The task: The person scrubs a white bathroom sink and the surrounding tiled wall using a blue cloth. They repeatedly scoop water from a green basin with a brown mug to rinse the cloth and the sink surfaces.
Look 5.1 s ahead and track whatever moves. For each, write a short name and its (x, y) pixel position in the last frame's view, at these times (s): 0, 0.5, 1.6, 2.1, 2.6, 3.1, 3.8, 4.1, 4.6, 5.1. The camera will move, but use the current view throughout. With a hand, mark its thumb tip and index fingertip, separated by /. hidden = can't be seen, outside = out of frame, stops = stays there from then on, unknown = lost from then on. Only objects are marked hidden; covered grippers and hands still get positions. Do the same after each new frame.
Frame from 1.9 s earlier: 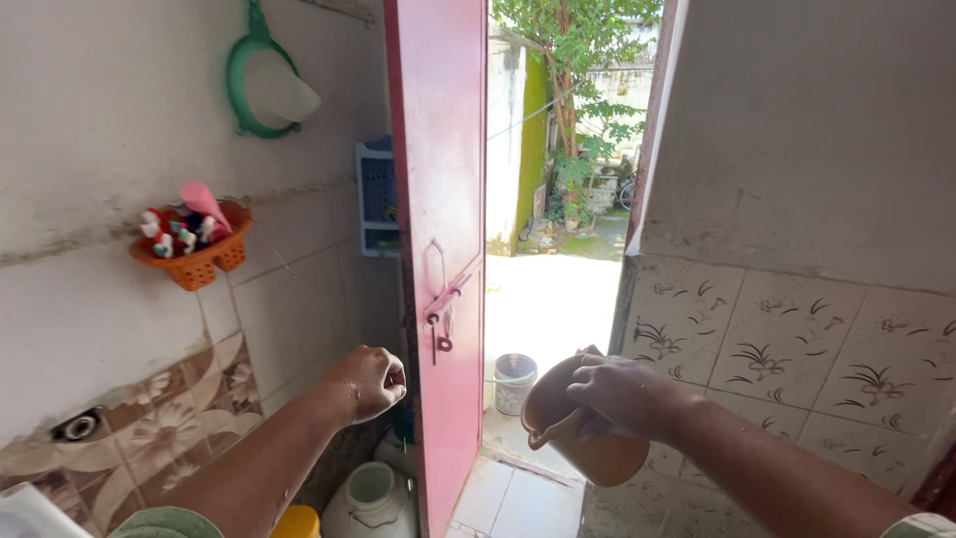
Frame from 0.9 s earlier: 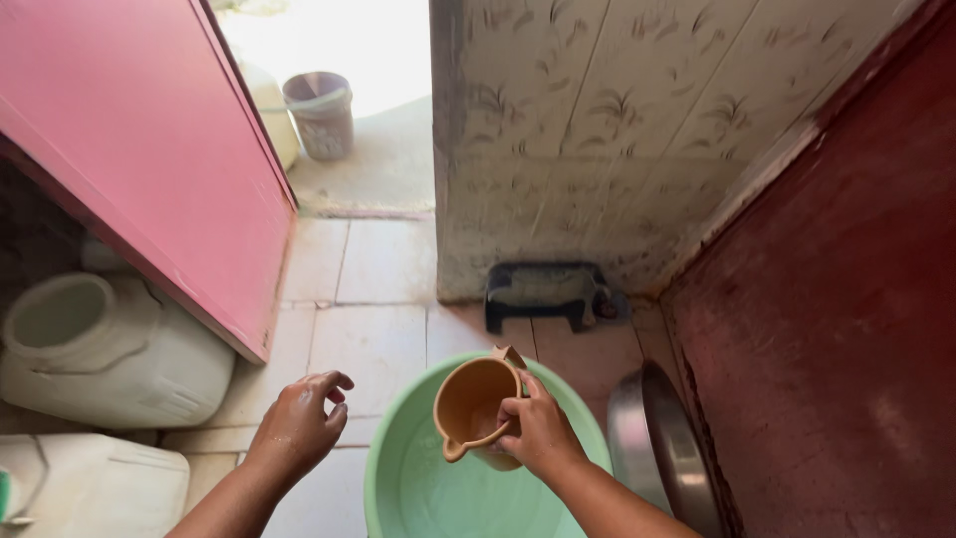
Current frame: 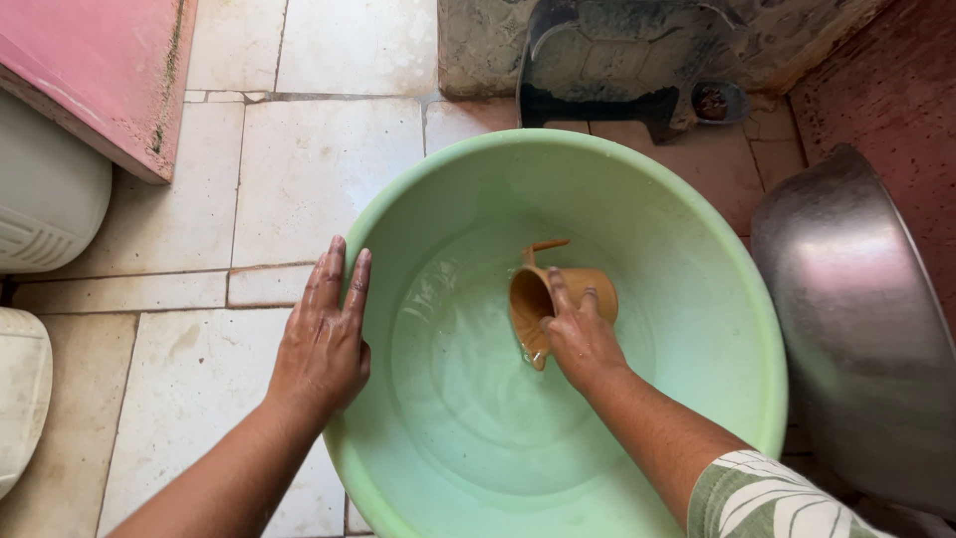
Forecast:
brown plastic mug: (559, 308) (536, 296) (530, 182) hidden hidden hidden hidden hidden hidden hidden
left hand: (346, 332)/(360, 249) (349, 330)/(374, 240) (224, 250)/(128, 121) unknown
right hand: (578, 338)/(557, 327) (527, 335)/(533, 328) (565, 368)/(739, 319) unknown

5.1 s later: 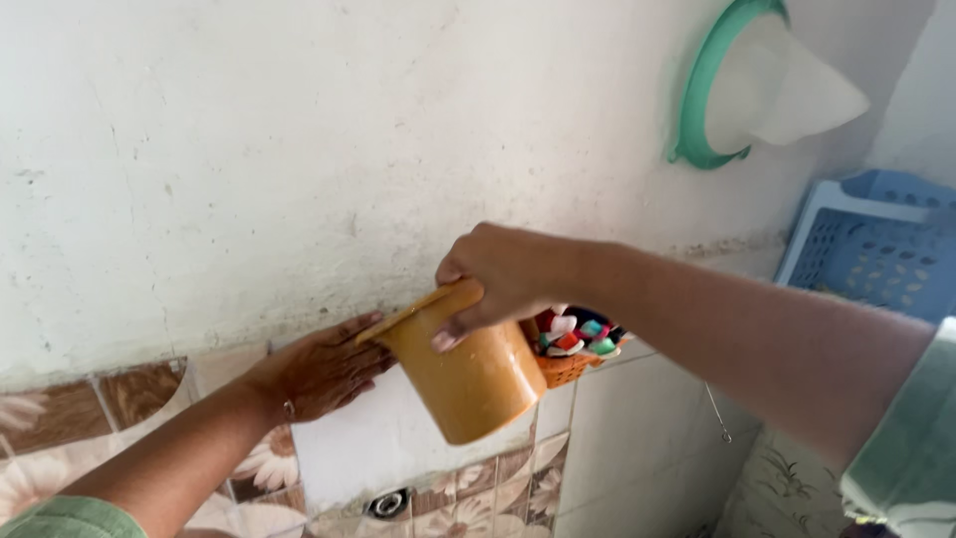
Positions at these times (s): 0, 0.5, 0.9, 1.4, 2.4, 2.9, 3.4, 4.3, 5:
brown plastic mug: (463, 362) (456, 362) (448, 374) (459, 396) (402, 418) (440, 400) (352, 411) (290, 442) (302, 438)
left hand: (366, 395)/(394, 362) (514, 382)/(526, 360) (436, 392)/(460, 355) (542, 378)/(557, 346) (392, 393)/(422, 341) (509, 368)/(527, 343) (365, 395)/(372, 403) (220, 448)/(265, 400) (57, 486)/(126, 431)
right hand: (434, 365)/(451, 303) (424, 341)/(473, 304) (409, 355)/(463, 313) (415, 370)/(476, 345) (339, 403)/(397, 323) (379, 384)/(437, 312) (285, 402)/(338, 330) (210, 444)/(271, 363) (217, 440)/(276, 364)

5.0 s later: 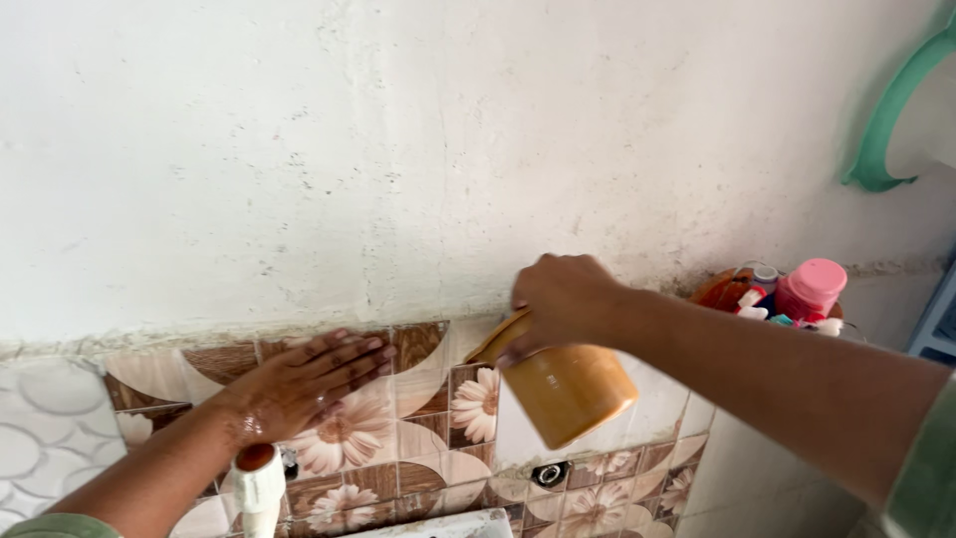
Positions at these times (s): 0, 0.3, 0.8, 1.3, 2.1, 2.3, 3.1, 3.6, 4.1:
brown plastic mug: (560, 377) (399, 404) (433, 394) (358, 446) (383, 394) (416, 383) (305, 370) (466, 412) (404, 413)
left hand: (331, 401)/(378, 364) (341, 416)/(378, 374) (296, 461)/(308, 426) (310, 495)/(288, 469) (290, 426)/(316, 358) (287, 450)/(320, 372) (244, 405)/(276, 380) (224, 429)/(263, 387) (141, 417)/(123, 430)
right hand: (503, 369)/(524, 318) (330, 390)/(368, 327) (373, 401)/(399, 319) (292, 459)/(322, 378) (331, 406)/(352, 334) (365, 399)/(387, 326) (233, 366)/(285, 313) (414, 406)/(433, 346) (329, 414)/(384, 350)

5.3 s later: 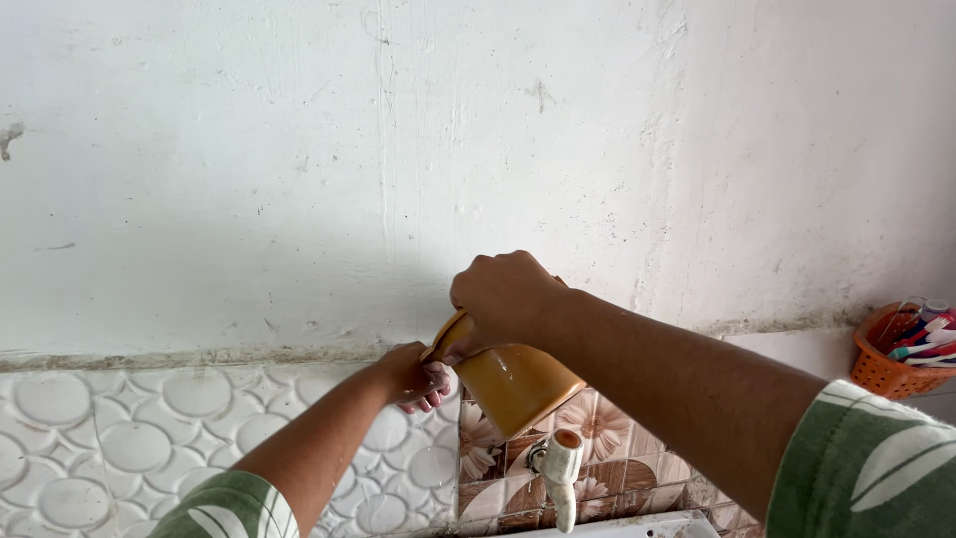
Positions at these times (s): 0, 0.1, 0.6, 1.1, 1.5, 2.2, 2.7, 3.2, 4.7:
brown plastic mug: (508, 371) (502, 365) (549, 371) (489, 364) (467, 366) (476, 376) (488, 347) (558, 379) outside
left hand: (445, 373)/(442, 390) (437, 372)/(433, 388) (386, 398)/(380, 408) (350, 394)/(343, 405) (365, 405)/(358, 419) (338, 418)/(333, 424) (408, 390)/(405, 402) (461, 382)/(457, 392) outside
right hand: (459, 362)/(489, 319) (453, 356)/(489, 313) (493, 371)/(520, 329) (437, 359)/(471, 320) (417, 370)/(437, 327) (432, 378)/(444, 335) (442, 355)/(457, 310) (511, 387)/(539, 342) outside

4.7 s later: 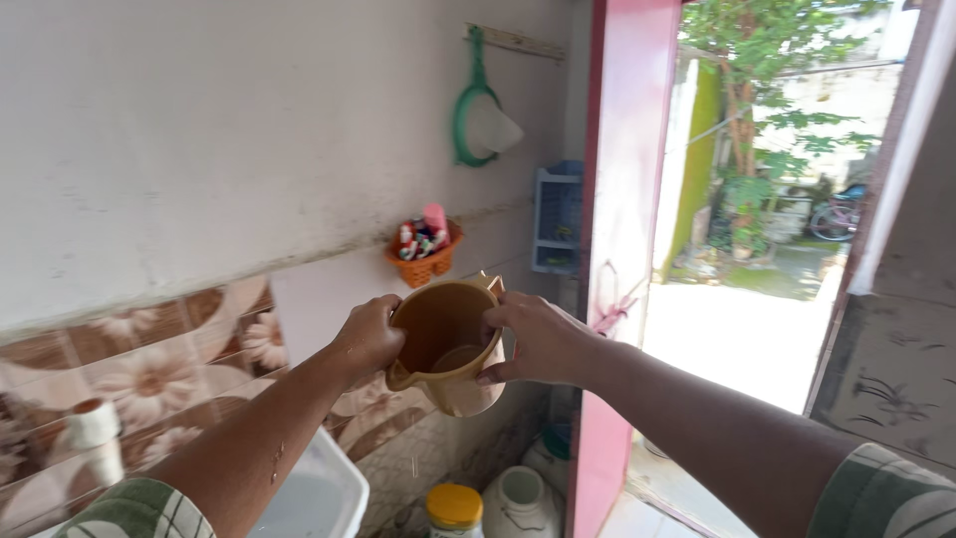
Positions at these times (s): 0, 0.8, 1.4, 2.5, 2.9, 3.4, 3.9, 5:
brown plastic mug: (450, 347) (718, 399) outside outside outside outside outside (761, 523)
left hand: (400, 332)/(406, 313) (661, 363)/(658, 367) outside outside outside outside outside (739, 522)/(738, 487)
right hand: (484, 387)/(491, 345) (748, 440)/(750, 410) outside outside outside outside outside (741, 523)/(742, 521)

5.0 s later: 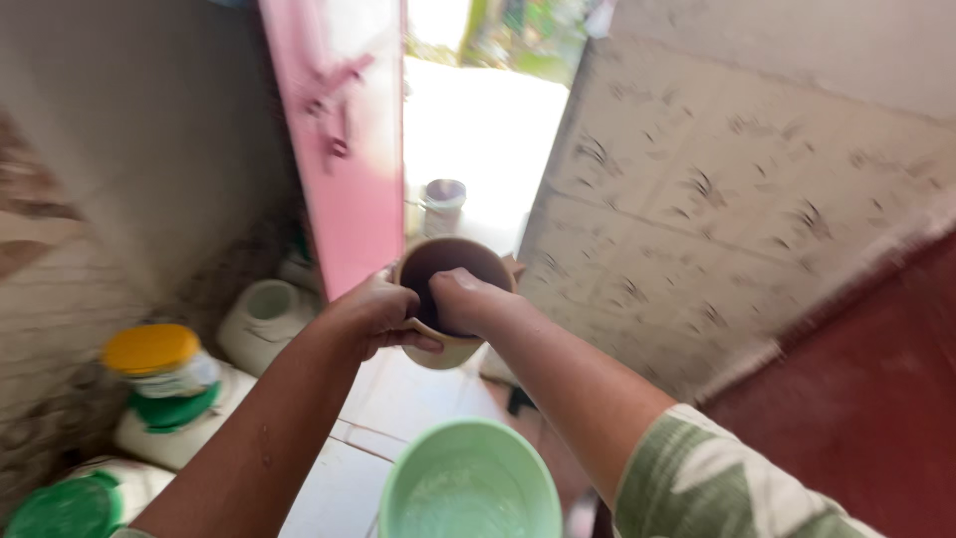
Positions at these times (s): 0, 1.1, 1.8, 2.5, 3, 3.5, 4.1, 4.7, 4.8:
brown plastic mug: (451, 302) outside outside outside hidden hidden hidden hidden hidden
left hand: (418, 310)/(429, 269) outside outside outside outside unknown
right hand: (432, 308)/(437, 304) outside outside outside unknown

